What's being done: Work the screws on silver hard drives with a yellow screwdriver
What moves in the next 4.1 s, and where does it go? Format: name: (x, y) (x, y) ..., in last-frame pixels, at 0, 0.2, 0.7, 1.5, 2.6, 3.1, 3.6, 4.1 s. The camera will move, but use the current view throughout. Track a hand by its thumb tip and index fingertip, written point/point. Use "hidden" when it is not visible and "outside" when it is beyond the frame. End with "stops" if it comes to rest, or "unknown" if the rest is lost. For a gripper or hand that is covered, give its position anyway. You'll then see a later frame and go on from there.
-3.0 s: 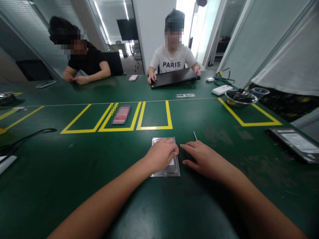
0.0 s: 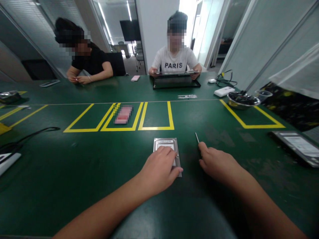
yellow and black screwdriver: (200, 145) (200, 145) (198, 139) (202, 139) (194, 143) (193, 143) (191, 143) (184, 144)
left hand: (181, 169)/(178, 157) (186, 179)/(178, 157) (182, 179)/(178, 156) stops
right hand: (202, 159)/(200, 151) (204, 154)/(201, 148) (200, 143)/(200, 139) (207, 135)/(208, 128) (196, 141)/(197, 134) (194, 142)/(194, 134) (193, 142)/(193, 134) (188, 139)/(186, 133)

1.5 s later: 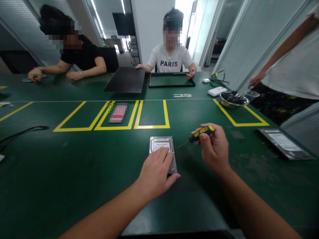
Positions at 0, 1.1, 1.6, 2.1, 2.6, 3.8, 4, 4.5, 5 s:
yellow and black screwdriver: (196, 137) (189, 140) (188, 140) (186, 141) (180, 141) stops
right hand: (201, 133)/(202, 127) (191, 139)/(192, 132) (189, 140)/(189, 132) (188, 139)/(188, 132) (183, 136)/(181, 131) (178, 132)/(182, 134) (178, 133)/(183, 132) (179, 133)/(183, 133) (179, 134)/(182, 135)

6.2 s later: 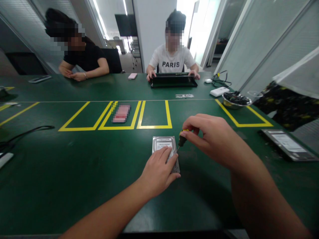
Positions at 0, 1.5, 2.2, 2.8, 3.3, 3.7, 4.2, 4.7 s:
right hand: (184, 133)/(186, 134) (187, 132)/(183, 131) (185, 132)/(181, 133) (182, 132)/(179, 130) (183, 132)/(181, 131) (184, 132)/(183, 131) stops

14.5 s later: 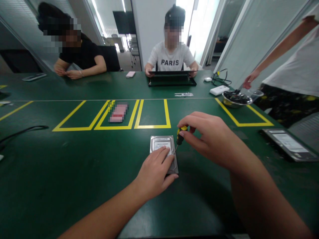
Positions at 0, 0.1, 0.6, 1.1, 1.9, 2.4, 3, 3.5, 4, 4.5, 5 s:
yellow and black screwdriver: (180, 139) (180, 139) (179, 140) (179, 140) (179, 140) (179, 140) (178, 140) (179, 140) (184, 134) (190, 130) (194, 136)
right hand: (183, 132)/(180, 131) (183, 132)/(180, 131) (184, 132)/(178, 133) (184, 134)/(178, 134) (182, 136)/(178, 133) (183, 135)/(178, 133) (183, 136)/(177, 132) (182, 137)/(177, 133) (189, 132)/(183, 125) (192, 132)/(189, 132) (199, 138)/(197, 140)

